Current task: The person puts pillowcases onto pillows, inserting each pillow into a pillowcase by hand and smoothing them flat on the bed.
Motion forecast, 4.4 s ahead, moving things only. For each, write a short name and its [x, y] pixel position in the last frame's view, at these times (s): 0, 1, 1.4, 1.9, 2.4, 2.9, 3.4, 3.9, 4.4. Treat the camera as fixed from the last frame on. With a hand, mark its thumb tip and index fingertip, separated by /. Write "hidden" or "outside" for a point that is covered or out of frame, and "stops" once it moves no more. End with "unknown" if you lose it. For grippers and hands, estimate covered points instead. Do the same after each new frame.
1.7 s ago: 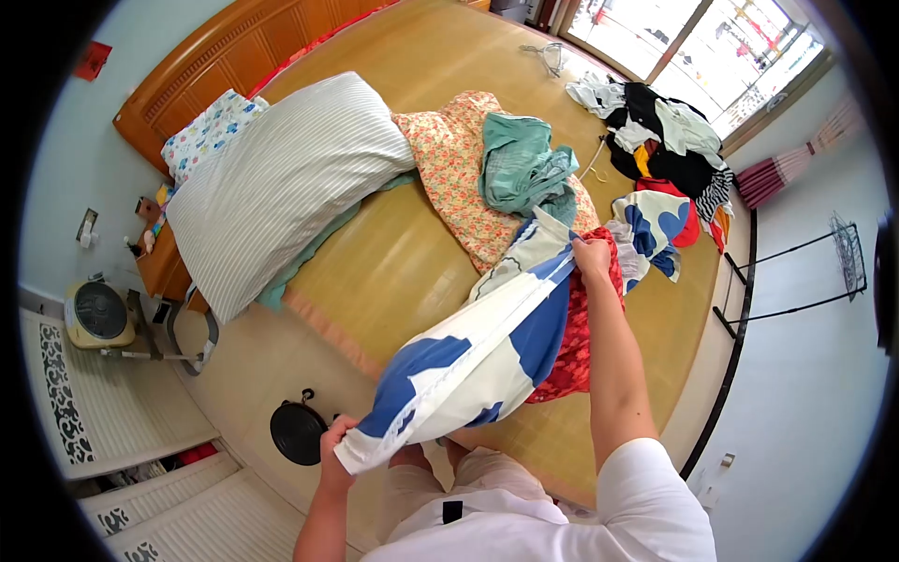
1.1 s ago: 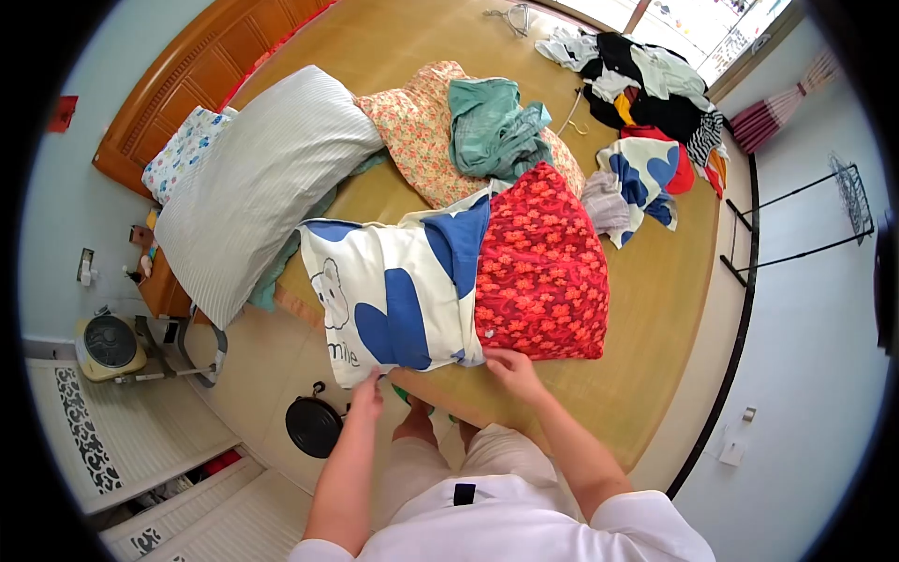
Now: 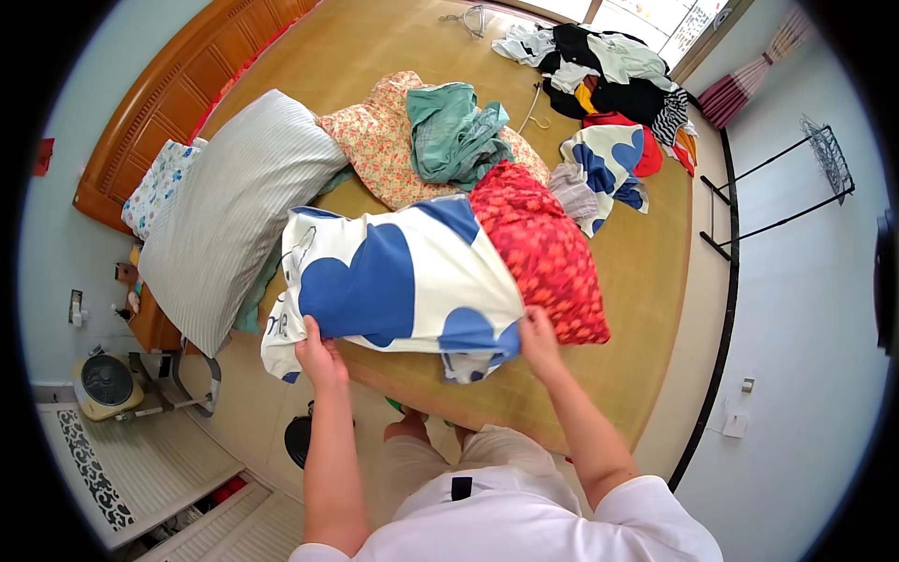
white pillowcase with blue hearts: [393, 288] [367, 290] [371, 268] [407, 108] [403, 263] [427, 263] [426, 260] [458, 282] [448, 281]
red floral pillow: [541, 253] [484, 337] [483, 337] [549, 316] [487, 351] [506, 368] [511, 372] [515, 374] [503, 383]
left hand: [305, 316]/[315, 312] [438, 292]/[433, 283] [442, 269]/[439, 256] [416, 354]/[404, 317] [391, 369]/[394, 365] [419, 326]/[431, 299] [407, 309]/[418, 281] [490, 367]/[494, 356] [444, 367]/[451, 339]
right hand: [519, 317]/[516, 315] [506, 325]/[505, 313] [472, 360]/[471, 309] [496, 428]/[503, 423] [460, 410]/[455, 405] [502, 385]/[510, 361] unknown

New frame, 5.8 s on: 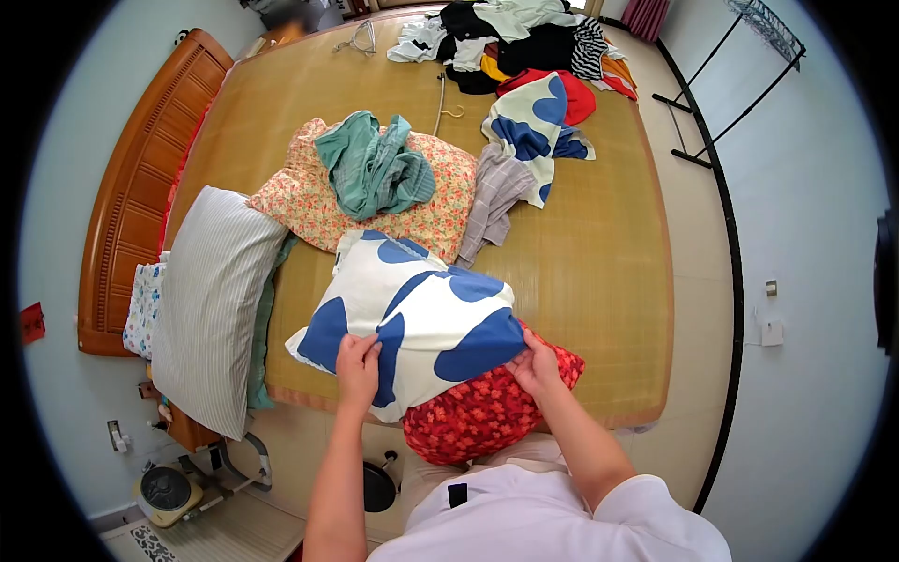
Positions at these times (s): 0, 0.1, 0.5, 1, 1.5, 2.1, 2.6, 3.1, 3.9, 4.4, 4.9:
white pillowcase with blue hearts: [407, 320] [410, 320] [406, 312] [412, 304] [418, 309] [432, 303] [410, 272] [438, 300] [442, 303] [437, 300] [303, 338]
red floral pillow: [485, 407] [485, 407] [485, 407] [489, 386] [487, 387] [502, 355] [450, 380] [499, 386] [501, 379] [531, 349] [503, 268]
left hand: [377, 346]/[375, 335] [377, 337]/[371, 322] [456, 359]/[451, 337] [442, 364]/[447, 356] [461, 346]/[457, 345] [499, 353]/[494, 345] [409, 363]/[413, 347] [473, 359]/[470, 344] [463, 376]/[464, 364] [471, 368]/[470, 354] [428, 433]/[435, 428]
right hand: [526, 331]/[513, 328] [514, 335]/[500, 334] [485, 337]/[479, 324] [554, 329]/[555, 322] [561, 368]/[550, 365] [457, 367]/[469, 343] [421, 272]/[431, 244] [480, 284]/[486, 250] [495, 425]/[510, 402] [522, 425]/[551, 400] [431, 419]/[426, 377]

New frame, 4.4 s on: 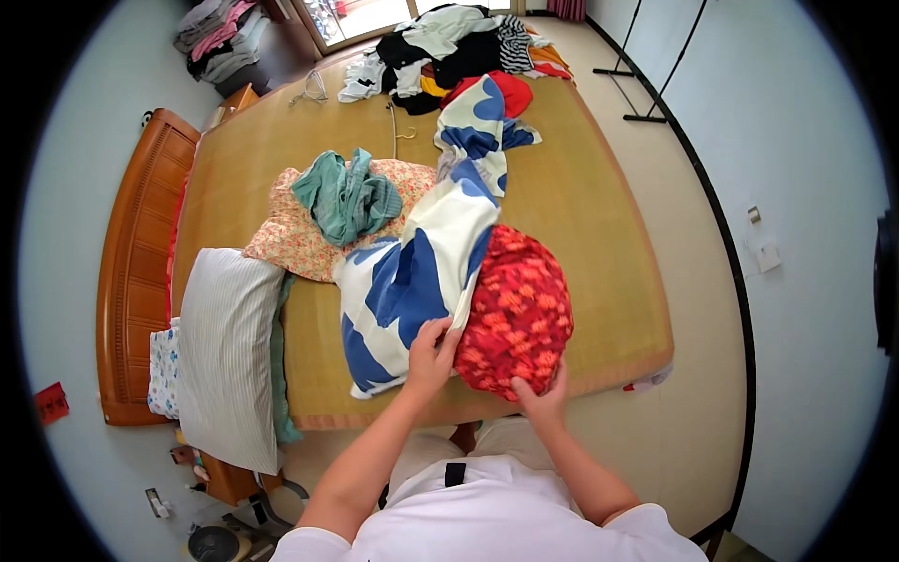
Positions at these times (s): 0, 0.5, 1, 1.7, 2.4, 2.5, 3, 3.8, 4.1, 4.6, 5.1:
white pillowcase with blue hearts: [414, 281] [298, 279] [261, 309] [280, 333] [286, 347] [288, 349] [301, 323] [447, 322] [450, 316] [450, 313] [448, 304]
red floral pillow: [513, 312] [448, 235] [384, 302] [396, 306] [374, 376] [367, 387] [322, 392] [512, 333] [505, 312] [496, 295] [500, 280]
left hand: [457, 333]/[454, 322] [397, 341]/[395, 324] [307, 341]/[303, 323] [367, 385]/[365, 355] [331, 412]/[314, 386] [341, 420]/[313, 394] [254, 381]/[252, 375] [465, 379]/[463, 367] [491, 368]/[477, 364] [487, 367]/[497, 365] [487, 333]/[485, 301]
right hand: [517, 376]/[542, 352] [422, 370]/[409, 334] [317, 381]/[298, 369] [346, 385]/[331, 358] [348, 328]/[343, 283] [346, 341]/[337, 318] [345, 362]/[346, 333] [541, 372]/[542, 362] [496, 363]/[494, 329] [471, 351]/[465, 329] [515, 296]/[514, 289]

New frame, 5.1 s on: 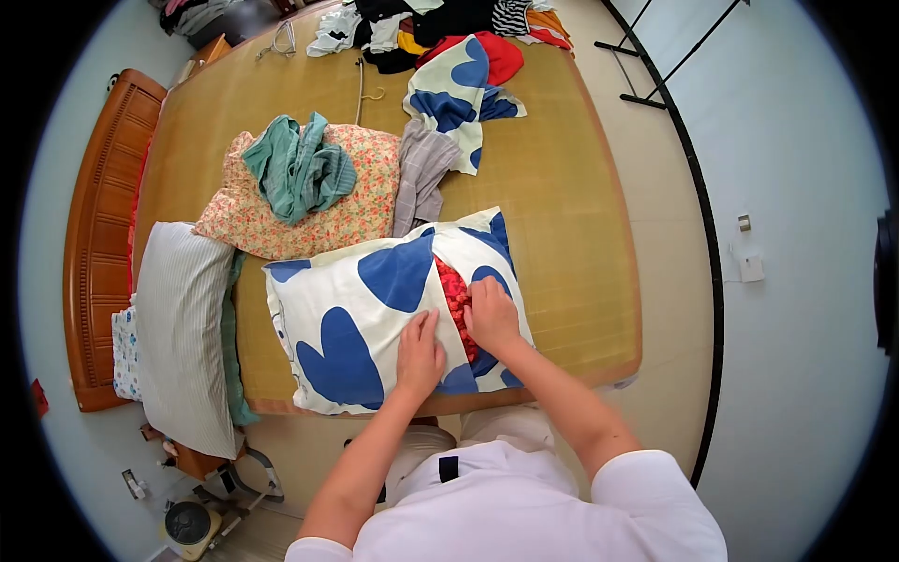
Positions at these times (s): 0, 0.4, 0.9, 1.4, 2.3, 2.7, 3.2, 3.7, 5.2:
white pillowcase with blue hearts: [393, 312] [392, 313] [394, 316] [395, 316] [404, 307] [407, 311] [404, 306] [425, 334] [489, 451]
red floral pillow: [454, 298] [454, 298] [454, 298] [454, 298] hidden hidden hidden hidden [466, 502]
left hand: [437, 345]/[436, 311] [453, 364]/[461, 339] [448, 360]/[454, 332] [444, 361]/[447, 343] [441, 313]/[434, 319] [454, 318]/[452, 319] [448, 333]/[459, 322] [378, 263]/[388, 257] [93, 325]/[113, 269]
right hand: [470, 307]/[470, 300] [475, 300]/[478, 293] [465, 348]/[473, 340] [459, 343]/[460, 326] [450, 337]/[443, 317] [461, 355]/[452, 347] [489, 351]/[481, 350] [490, 403]/[517, 363] unknown

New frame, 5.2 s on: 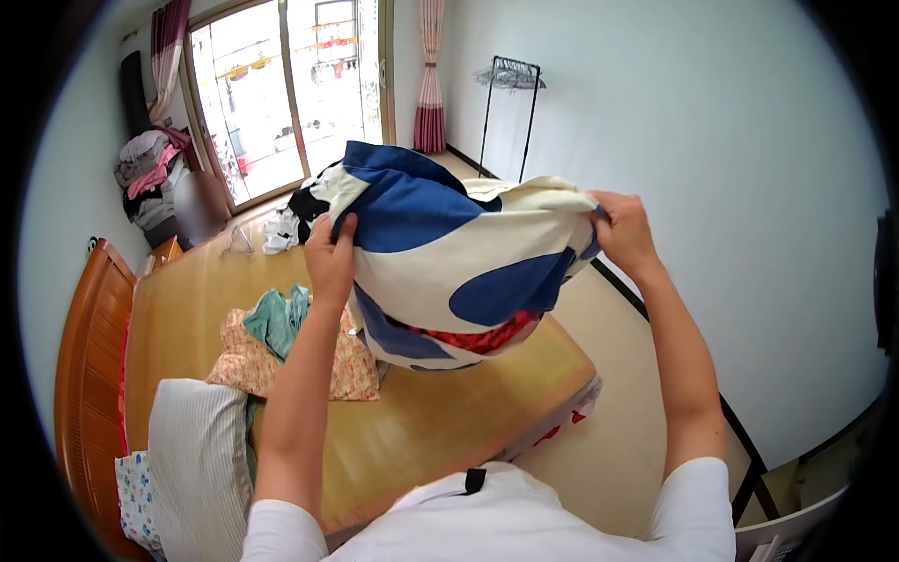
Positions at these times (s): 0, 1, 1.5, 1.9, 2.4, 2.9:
white pillowcase with blue hearts: [457, 260] [466, 268] [439, 357] [430, 370] [427, 354] [443, 357]
red floral pillow: [478, 337] [473, 361] hidden hidden hidden hidden
left hand: [356, 214]/[350, 216] [353, 200]/[362, 199] [323, 412]/[339, 416] [364, 433]/[367, 441] [375, 425]/[378, 430] [350, 431]/[332, 431]
right hand: [590, 210]/[582, 200] [581, 226]/[578, 214] [485, 427]/[475, 417] [512, 369]/[511, 366] [501, 337]/[505, 340] [518, 325]/[517, 323]

